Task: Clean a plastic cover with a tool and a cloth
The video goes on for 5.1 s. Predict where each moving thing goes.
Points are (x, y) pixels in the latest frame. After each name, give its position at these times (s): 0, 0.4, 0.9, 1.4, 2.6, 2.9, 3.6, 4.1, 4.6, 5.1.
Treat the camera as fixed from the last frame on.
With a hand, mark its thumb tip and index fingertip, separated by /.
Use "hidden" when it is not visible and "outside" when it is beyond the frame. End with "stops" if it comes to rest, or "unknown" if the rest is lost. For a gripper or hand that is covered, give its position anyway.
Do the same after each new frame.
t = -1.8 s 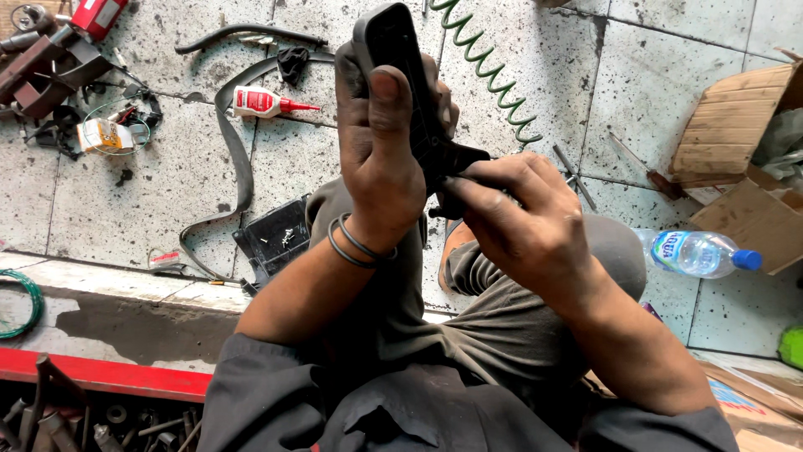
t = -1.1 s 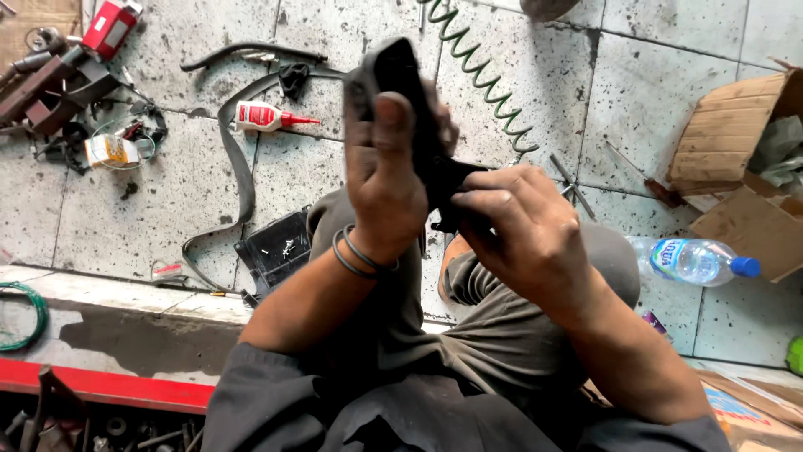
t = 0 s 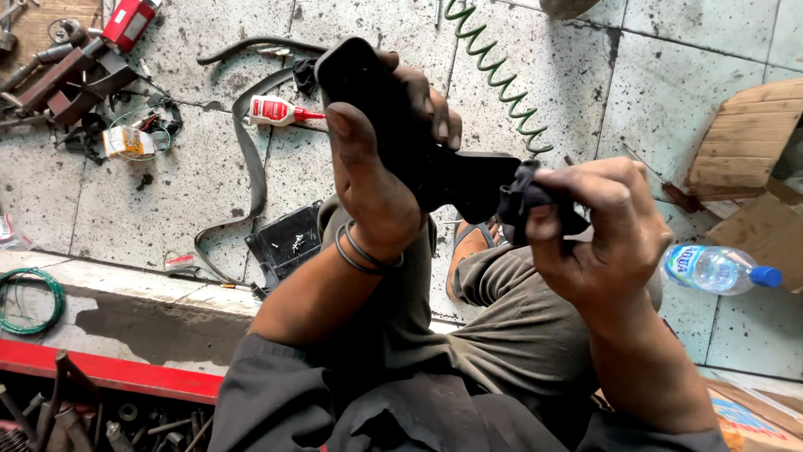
black plastic cover: (404, 141) (405, 135) (428, 145) (420, 138) (433, 153) (479, 177) (471, 180) (490, 156) (477, 153) (478, 161)
small black cloth: (533, 203) (553, 189) (500, 216) (473, 215) (565, 192) (567, 197) (582, 260) (621, 229) (560, 237) (561, 259)
left hand: (340, 112)/(393, 71) (336, 109)/(391, 63) (386, 131)/(380, 73) (369, 125)/(391, 80) (376, 138)/(407, 82) (432, 160)/(452, 103) (428, 144)/(459, 105) (444, 110)/(471, 99) (434, 100)/(466, 62) (440, 98)/(494, 58)
right hand: (550, 193)/(553, 177) (566, 193)/(603, 187) (487, 217)/(490, 194) (481, 223)/(478, 212) (568, 180)/(568, 169) (559, 216)/(575, 180) (552, 270)/(553, 247) (642, 217)/(666, 191) (523, 242)/(525, 226) (517, 273)/(526, 244)

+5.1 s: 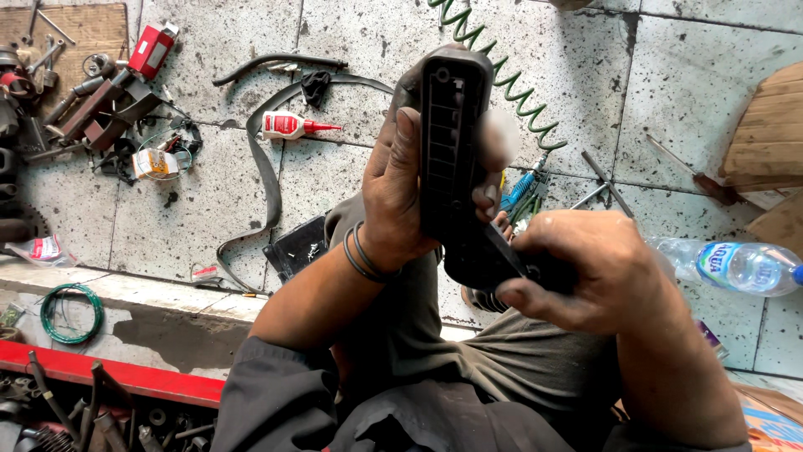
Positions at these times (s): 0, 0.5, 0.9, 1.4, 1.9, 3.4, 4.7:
black plastic cover: (454, 173) (448, 179) (470, 161) (486, 167) (493, 168) (505, 180) (500, 208)
small black cloth: (548, 270) (555, 276) (569, 219) (554, 196) (555, 192) (588, 210) (556, 216)
left hand: (406, 115)/(465, 68) (404, 105)/(489, 149) (437, 151)/(485, 92) (524, 203)/(501, 150) (524, 193)/(506, 143) (528, 214)/(527, 153) (513, 208)/(520, 160)
right hand: (502, 285)/(513, 254) (504, 333)/(513, 274) (546, 253)/(607, 205) (585, 194)/(580, 169) (548, 208)/(561, 140) (641, 187)/(613, 184) (537, 212)/(527, 199)

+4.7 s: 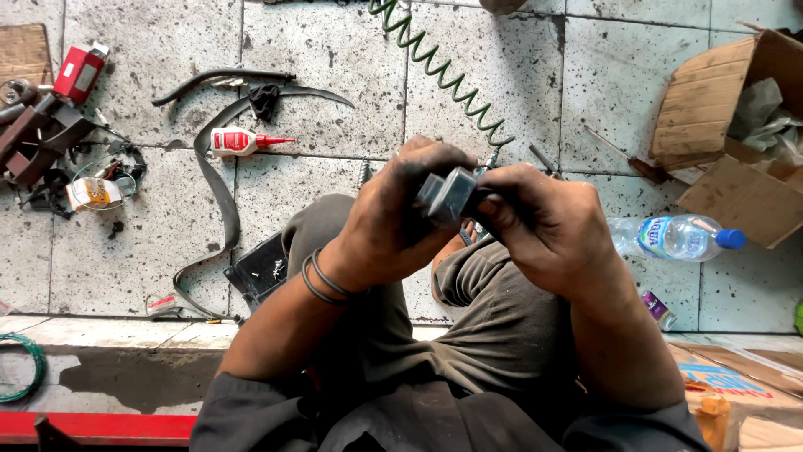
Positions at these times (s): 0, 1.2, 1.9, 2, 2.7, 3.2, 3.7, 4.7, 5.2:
black plastic cover: (448, 201) (440, 181) (437, 169) (434, 169) (431, 211) (422, 193) (421, 186) (474, 181) (492, 189)
small black cloth: (502, 205) (496, 202) (499, 213) (489, 217) (482, 205) (499, 215) (495, 217) (555, 180) hidden
left hand: (461, 201)/(460, 154) (450, 196)/(453, 147) (464, 198)/(452, 142) (461, 196)/(453, 150) (446, 210)/(446, 169) (452, 217)/(443, 173) (450, 213)/(444, 165) (474, 205)/(476, 142) (482, 205)/(477, 145)
right hand: (484, 202)/(475, 191) (478, 203)/(469, 183) (466, 200)/(478, 187) (464, 206)/(468, 190) (490, 206)/(486, 192) (499, 226)/(484, 197) (472, 230)/(491, 200) (533, 156)/(545, 134) unknown

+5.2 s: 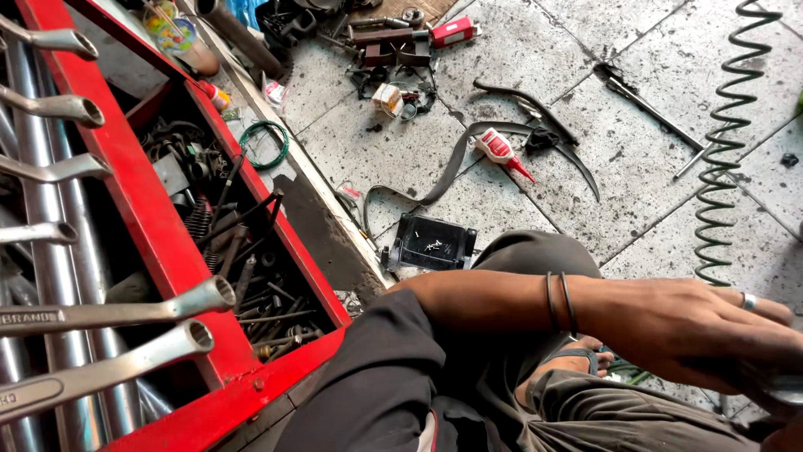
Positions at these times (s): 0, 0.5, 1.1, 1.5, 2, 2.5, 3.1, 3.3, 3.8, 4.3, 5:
black plastic cover: (778, 389) (784, 382) (773, 389) (741, 384) (772, 394) (776, 387) (793, 321) (779, 339) (773, 327) (796, 315) outside
small black cloth: hidden hidden hidden hidden (776, 430) outside outside outside outside (800, 415) (765, 370)
left hand: (742, 388)/outside (748, 391)/outside (745, 400)/outside (723, 394)/(791, 374) (756, 411)/outside (764, 423)/outside (796, 330)/outside (793, 409)/outside (794, 382)/outside (772, 264)/outside (790, 335)/outside

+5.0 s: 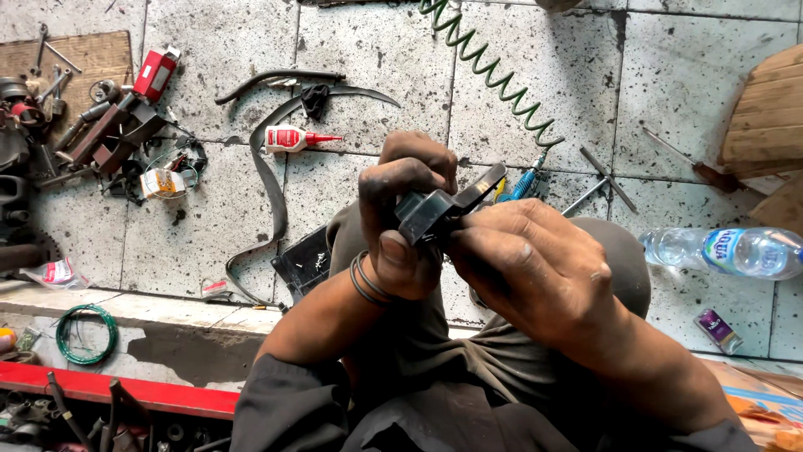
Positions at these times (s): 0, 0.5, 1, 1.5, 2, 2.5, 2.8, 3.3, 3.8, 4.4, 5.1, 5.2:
black plastic cover: (439, 213) (453, 229) (437, 201) (437, 199) (435, 203) (421, 203) (416, 202) (418, 199) (411, 192) (423, 182) (458, 179) (459, 183)
small black cloth: (454, 236) (515, 228) (493, 232) (469, 234) (480, 236) (457, 238) (445, 227) (482, 235) (471, 247) (487, 214) (482, 212) (470, 218)
left hand: (389, 237)/(433, 188) (431, 263)/(458, 191) (406, 221)/(435, 158) (416, 225)/(444, 161) (410, 216)/(447, 156) (377, 222)/(421, 162) (376, 223)/(420, 160) (375, 220)/(415, 153) (380, 209)/(415, 151) (385, 189)/(423, 139) (427, 188)/(449, 141) (427, 191)/(450, 140)
right hand: (455, 253)/(458, 243) (473, 221)/(477, 208) (481, 231)/(480, 206) (472, 224)/(465, 200) (474, 226)/(471, 205) (456, 232)/(453, 215) (450, 238)/(446, 222) (457, 230)/(465, 209) (447, 240)/(455, 222) (450, 210)/(461, 190) (485, 215)/(476, 202) (489, 221)/(476, 212)

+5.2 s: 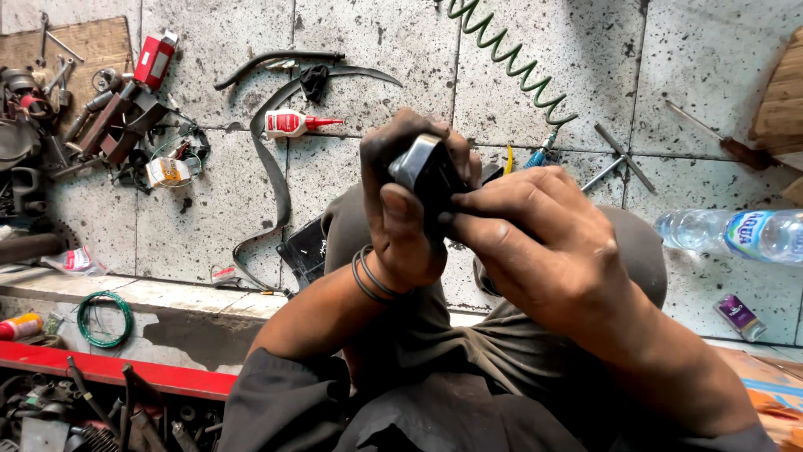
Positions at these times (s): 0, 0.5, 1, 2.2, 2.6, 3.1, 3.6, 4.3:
black plastic cover: (434, 180) (424, 204) (404, 221) (399, 205) (396, 203) (392, 199) (385, 202) (388, 187)
small black cloth: (449, 216) (468, 239) (534, 212) (464, 222) (477, 229) (473, 235) (554, 199) (493, 223)
left hand: (396, 190)/(425, 132) (359, 215)/(419, 151) (302, 189)/(387, 162) (328, 229)/(400, 169) (334, 222)/(403, 162) (344, 218)/(402, 154) (325, 220)/(396, 160) (334, 202)/(394, 146)
right hand: (469, 220)/(457, 210) (494, 270)/(477, 261) (509, 205)/(514, 181) (449, 230)/(452, 209) (455, 220)/(454, 205) (456, 220)/(454, 209) (500, 209)/(513, 186) (448, 223)/(460, 199)

